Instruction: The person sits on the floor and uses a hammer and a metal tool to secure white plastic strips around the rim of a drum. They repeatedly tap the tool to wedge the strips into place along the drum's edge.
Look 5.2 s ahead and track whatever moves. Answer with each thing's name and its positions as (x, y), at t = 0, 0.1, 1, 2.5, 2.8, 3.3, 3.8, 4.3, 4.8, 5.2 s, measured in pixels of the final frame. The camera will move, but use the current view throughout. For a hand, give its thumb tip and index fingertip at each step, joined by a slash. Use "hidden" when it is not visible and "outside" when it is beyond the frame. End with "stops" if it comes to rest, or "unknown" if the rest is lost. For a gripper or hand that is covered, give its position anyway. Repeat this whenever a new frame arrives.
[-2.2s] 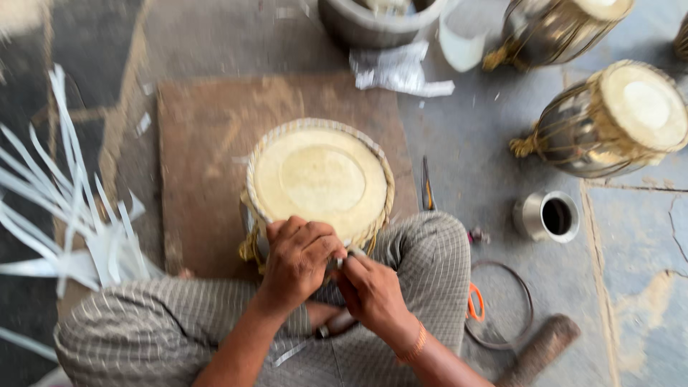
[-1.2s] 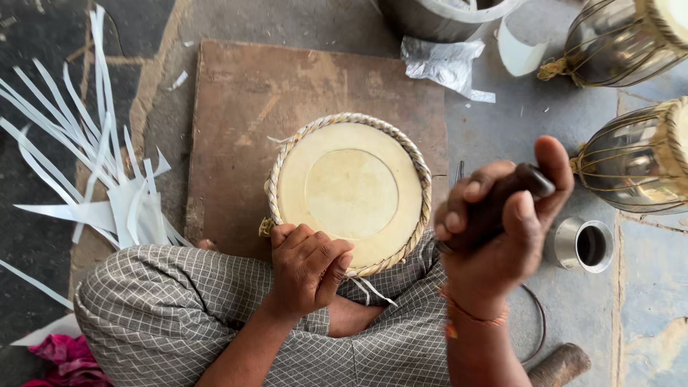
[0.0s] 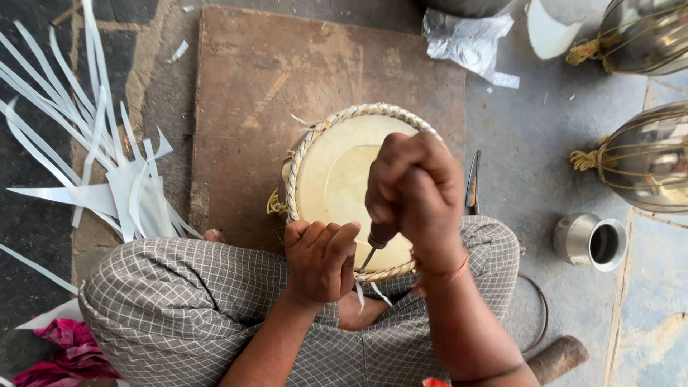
drum with cream head and braided rim: (360, 189) (362, 191) (379, 195) (379, 195) (379, 195) (379, 195) (381, 194) (388, 203) (381, 203) (377, 195)
wooden-handled metal awl: (382, 229) (376, 227) (368, 230) (368, 230) (374, 219) (369, 214) (408, 235) (394, 223) (644, 217) (480, 293)
white plastic lacing strip: (359, 296) (359, 296) (347, 291) (342, 284) (343, 281) (345, 280) (356, 285) (371, 298) (368, 290) (366, 283)
left hand: (352, 239)/(356, 222) (353, 240)/(357, 223) (332, 291)/(333, 283) (347, 278)/(350, 274) (345, 275)/(348, 271) (348, 274)/(351, 273) (359, 276)/(345, 273) (375, 284)/(394, 278) (363, 282)/(388, 282) (364, 275)/(367, 259)
right hand: (398, 164)/(391, 174) (394, 166)/(378, 170) (346, 325)/(340, 317) (392, 250)/(426, 202) (354, 199)/(358, 176) (352, 198)/(357, 178) (433, 230)/(412, 203) (435, 212)/(390, 171) outside/(569, 250) (371, 360)/(361, 341)

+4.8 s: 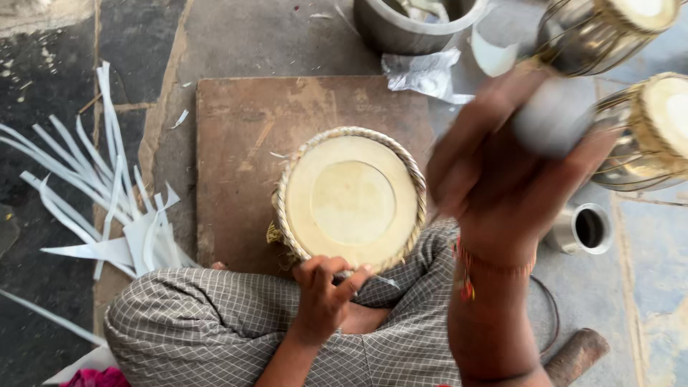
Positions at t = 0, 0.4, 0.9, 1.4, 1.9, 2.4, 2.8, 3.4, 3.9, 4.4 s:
wooden-handled metal awl: (521, 156) (438, 257) (380, 327) (380, 327) (380, 327) (380, 329) (422, 315) (399, 207) (350, 219) (356, 219)
white plastic lacing strip: (354, 282) (352, 279) (355, 272) (384, 247) (382, 265) hidden hidden hidden hidden hidden
left hand: (349, 277)/(368, 270) (350, 272)/(347, 253) (347, 271)/(346, 258) (354, 279)/(348, 259) (357, 273)/(349, 261) (360, 285)/(349, 269) (362, 267)/(349, 253) (357, 246)/(352, 246) (344, 243)/(342, 230) (319, 265)/(315, 258)
right hand: (561, 186)/(455, 181) (361, 343)/(349, 326) (362, 265)/(361, 256) (375, 254)/(372, 232) (360, 253)/(364, 250) (371, 332)/(377, 315) (415, 351)/(405, 307) (412, 204)/(406, 175) (349, 177)/(347, 193) (410, 232)/(404, 243)

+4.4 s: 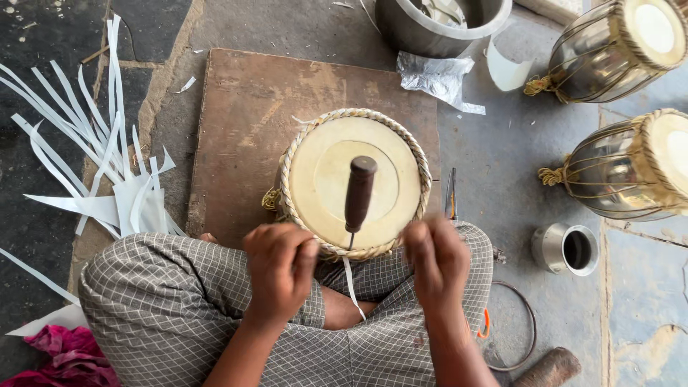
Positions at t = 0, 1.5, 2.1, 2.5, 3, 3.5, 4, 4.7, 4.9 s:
wooden-handled metal awl: (358, 198) (358, 198) (358, 198) (356, 200) (361, 193) (355, 185) (509, 75) hidden hidden
white plastic lacing strip: (351, 287) (333, 274) (333, 273) (339, 274) (341, 271) (344, 267) (346, 267) (349, 266) (387, 224)
left hand: (312, 244)/(309, 238) (328, 266)/(330, 263) (339, 267)/(340, 264) (335, 271)/(336, 262) (338, 269)/(355, 260) (342, 253)/(363, 244) (345, 267)/(359, 266) (342, 258)/(342, 247) (339, 260)/(343, 249)
right hand: (406, 219)/(398, 231) (354, 291)/(357, 287) (354, 288)/(355, 283) (340, 172)/(342, 145) (352, 183)/(355, 156) (372, 152)/(337, 129) (535, 107)/(474, 112) (355, 257)/(362, 247) (384, 228)/(383, 229)

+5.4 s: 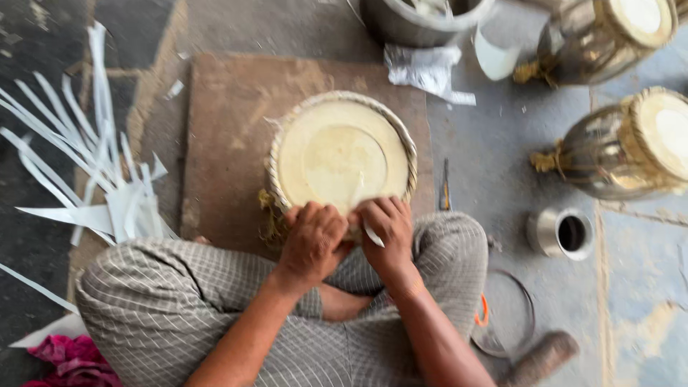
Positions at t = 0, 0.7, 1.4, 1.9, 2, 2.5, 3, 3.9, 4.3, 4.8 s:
drum with cream head and braided rim: (342, 161) (323, 112) (340, 176) (341, 170) (341, 168) (340, 166) (337, 171) (333, 178) (341, 175) (341, 175)
wooden-handled metal awl: hidden (330, 247) (498, 250) (430, 187) (431, 183) (442, 236) (415, 296) (389, 318) stops
white plastic lacing strip: (372, 233) (366, 210) stops
left hand: (354, 240)/(345, 228) (339, 145)/(317, 129) (358, 259)/(351, 246) (359, 249)/(360, 233) (359, 249)/(359, 232) (356, 248)/(349, 240) (352, 250)/(348, 244) (357, 245)/(353, 240) (359, 259)/(350, 255) (372, 254)/(371, 261)
right hand: (355, 221)/(356, 219) (333, 239)/(332, 229) (499, 255)/(522, 213) (448, 173)/(459, 151) (447, 163)/(458, 145) (450, 237)/(453, 223) (407, 306)/(399, 263) (403, 264)/(387, 265) (374, 265)/(372, 264) (379, 262)/(373, 247)

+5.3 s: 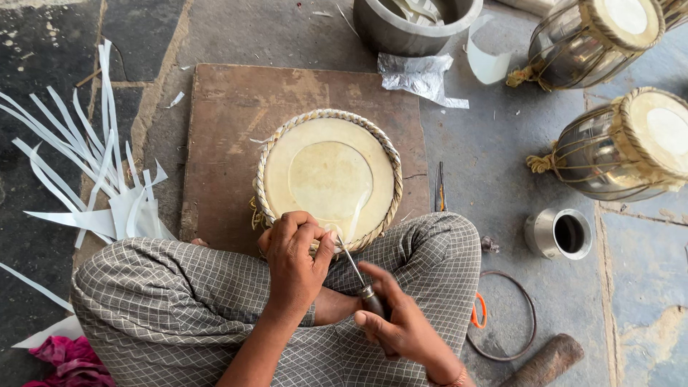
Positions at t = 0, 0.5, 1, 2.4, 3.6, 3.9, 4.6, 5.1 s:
wooden-handled metal awl: (374, 306) (361, 308) (368, 313) (344, 300) (397, 305) (444, 193) (413, 195) (401, 308)
white plastic lacing strip: (337, 233) (339, 232) (347, 232) (354, 270) stops
left hand: (335, 235)/(324, 234) (339, 234)/(328, 235) (351, 248)/(341, 242) (334, 266)/(330, 246) (331, 249)/(334, 238) (344, 260)/(338, 246) (345, 250)/(337, 241) (342, 257)/(337, 241)
right hand: (356, 316)/(362, 263) (346, 311)/(346, 280) (357, 317)/(349, 289) (374, 259)/(363, 268) (406, 335)/(398, 299) (497, 179)/(486, 169) (481, 181)/(452, 191) (405, 336)/(408, 294)

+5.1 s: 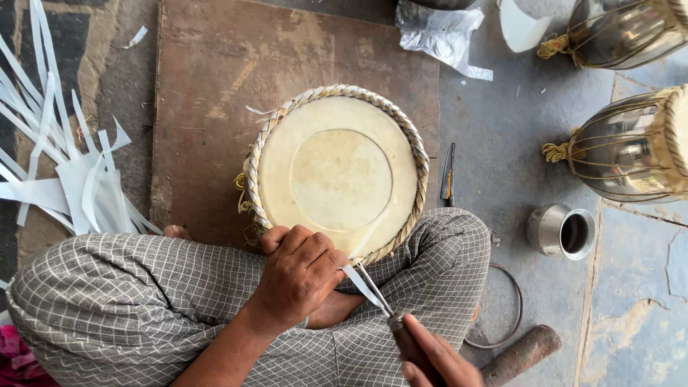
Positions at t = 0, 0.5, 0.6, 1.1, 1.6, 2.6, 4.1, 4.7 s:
drum with cream head and braided rim: (339, 177) (341, 184) (342, 185) (359, 199) (354, 198) (351, 192) (347, 187) (355, 182)
wooden-handled metal awl: (409, 339) (373, 342) (366, 341) (392, 377) (392, 377) (363, 337) (339, 332) (352, 320)
white plastic lacing strip: (368, 236) (368, 236) (369, 233) (383, 288) (366, 274) (361, 251) (349, 305) (367, 290)
left hand: (347, 277)/(346, 262) (357, 256)/(348, 232) (371, 246)/(361, 227) (379, 279)/(377, 268) (381, 287)/(369, 290) (356, 255)/(341, 259) (339, 283)/(339, 273) (343, 271)/(342, 264)
right hand: (406, 361)/(414, 317) (379, 342)/(373, 306) (372, 344)/(371, 302) (396, 285)/(388, 289) (384, 300)/(389, 299) (345, 338)/(347, 297) (361, 298)/(352, 296) (377, 329)/(373, 318)

